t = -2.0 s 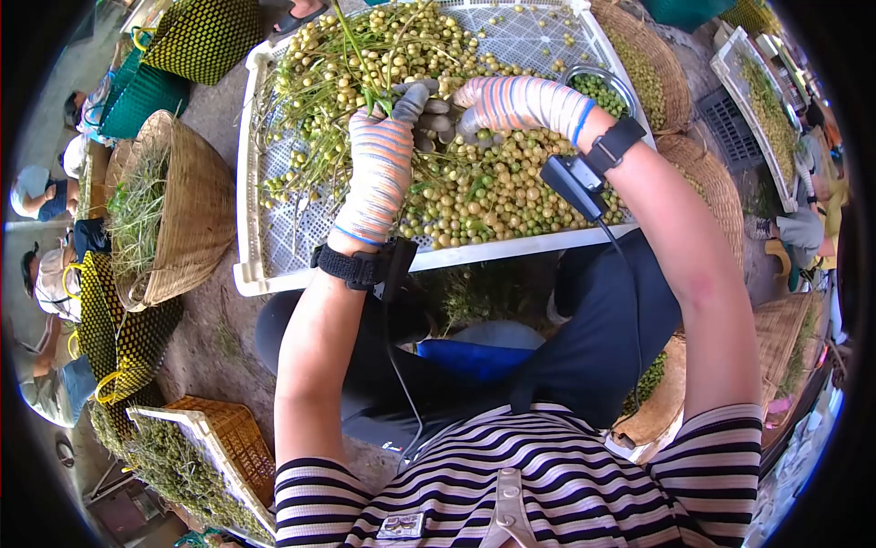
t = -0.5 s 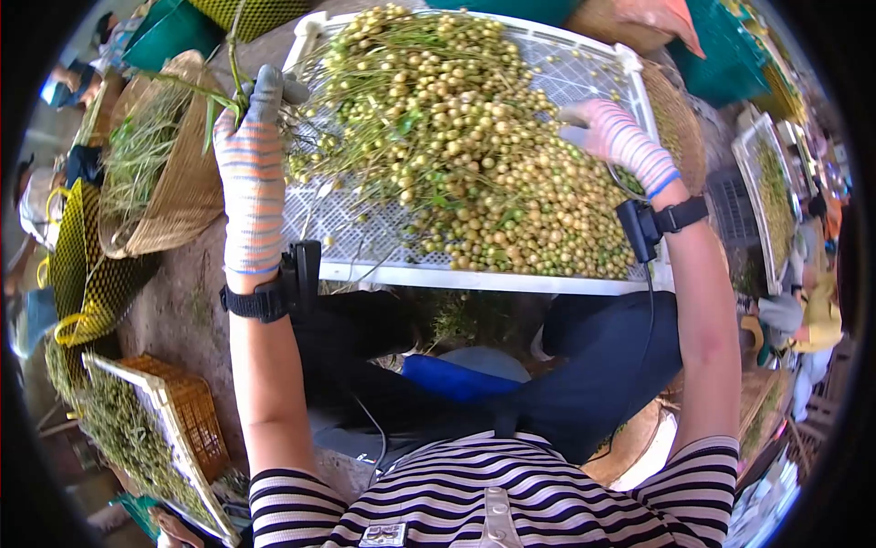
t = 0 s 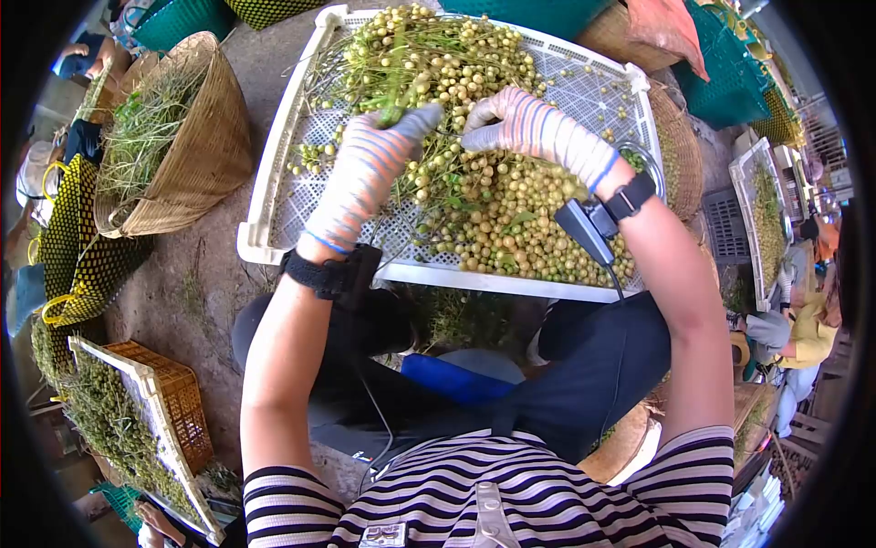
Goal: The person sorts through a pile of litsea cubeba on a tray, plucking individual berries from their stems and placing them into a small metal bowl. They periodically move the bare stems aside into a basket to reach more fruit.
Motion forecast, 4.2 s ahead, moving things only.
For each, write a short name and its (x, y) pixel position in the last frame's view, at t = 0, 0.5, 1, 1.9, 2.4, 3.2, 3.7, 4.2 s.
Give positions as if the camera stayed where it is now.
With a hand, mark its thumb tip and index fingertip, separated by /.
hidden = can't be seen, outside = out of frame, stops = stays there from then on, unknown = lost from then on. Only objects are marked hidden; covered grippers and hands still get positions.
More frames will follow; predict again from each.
bunch of green stems: (393, 115) (456, 132) (437, 95) (273, 100) (233, 111) (359, 108) (297, 103) (213, 104)
left hand: (438, 115)/(432, 124) (497, 127)/(495, 141) (485, 89)/(490, 94) (308, 72)/(330, 66) (265, 100)/(269, 98) (404, 116)/(400, 119) (342, 82)/(343, 90) (214, 113)/(250, 77)
right hand: (468, 147)/(469, 141) (512, 171)/(512, 164) (536, 172)/(533, 161) (463, 163)/(453, 157) (377, 143)/(363, 146) (405, 157)/(395, 145) (444, 134)/(443, 144) (427, 221)/(418, 215)

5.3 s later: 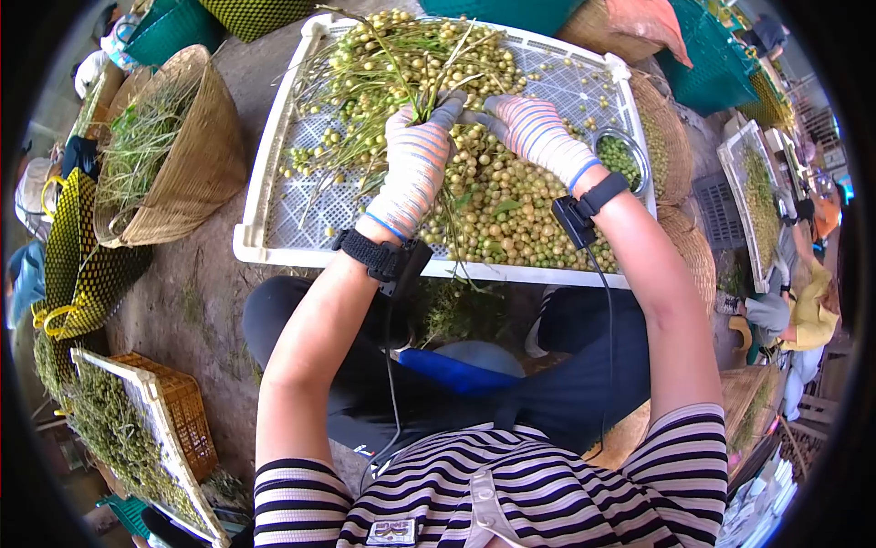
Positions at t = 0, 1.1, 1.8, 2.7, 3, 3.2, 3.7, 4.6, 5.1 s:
bunch of green stems: (422, 110) (419, 107) (404, 100) (277, 109) (270, 112) (219, 107) (375, 73) (464, 98) (466, 99)
left hand: (458, 104)/(462, 98) (459, 92)/(458, 96) (436, 84)/(445, 85) (287, 103)/(307, 88) (302, 91)/(319, 106) (252, 88)/(256, 79) (422, 70)/(417, 64) (496, 97)/(501, 92) (501, 93)/(501, 92)
right hand: (492, 121)/(490, 110) (506, 137)/(495, 120) (485, 132)/(478, 98) (469, 114)/(469, 107) (404, 161)/(405, 157) (431, 106)/(431, 96) (482, 60)/(481, 49) (509, 120)/(503, 112) (526, 125)/(535, 119)

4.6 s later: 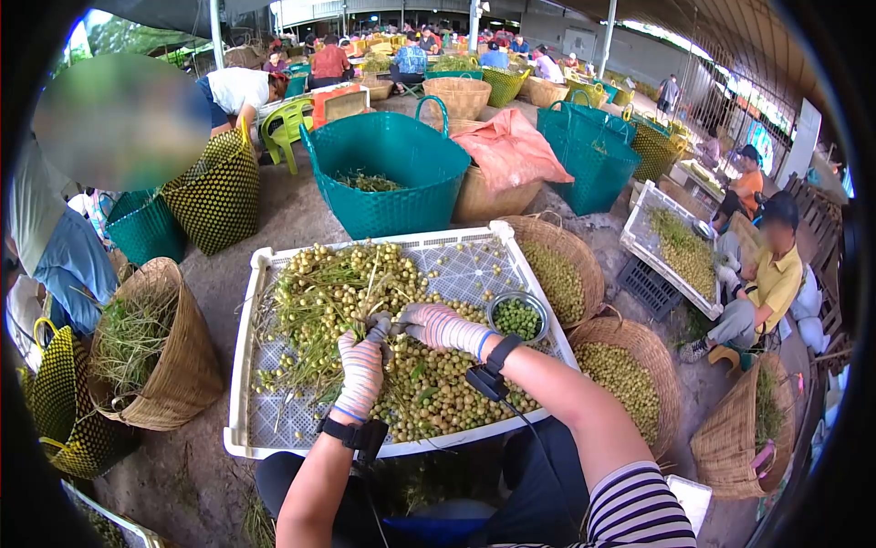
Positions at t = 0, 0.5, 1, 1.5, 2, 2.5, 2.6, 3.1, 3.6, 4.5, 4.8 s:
bunch of green stems: (361, 329) (363, 329) (360, 327) (338, 330) (311, 334) (268, 325) (294, 322) (344, 327) stops
left hand: (382, 323)/(385, 317) (385, 319)/(386, 316) (381, 317)/(381, 315) (360, 316)/(358, 315) (337, 320)/(335, 322) (293, 314)/(298, 313) (322, 318)/(326, 320) (359, 327)/(370, 327) (374, 328)/(377, 318) (351, 316)/(368, 310) (371, 313)/(369, 306)
right hand: (403, 330)/(400, 323) (418, 328)/(427, 319) (420, 324)/(423, 305) (419, 328)/(428, 322) (412, 324)/(415, 316) (437, 376)/(432, 374) (431, 369)/(424, 366) (436, 357)/(420, 362) (389, 326)/(388, 319) (395, 333)/(404, 329) (416, 328)/(415, 321)

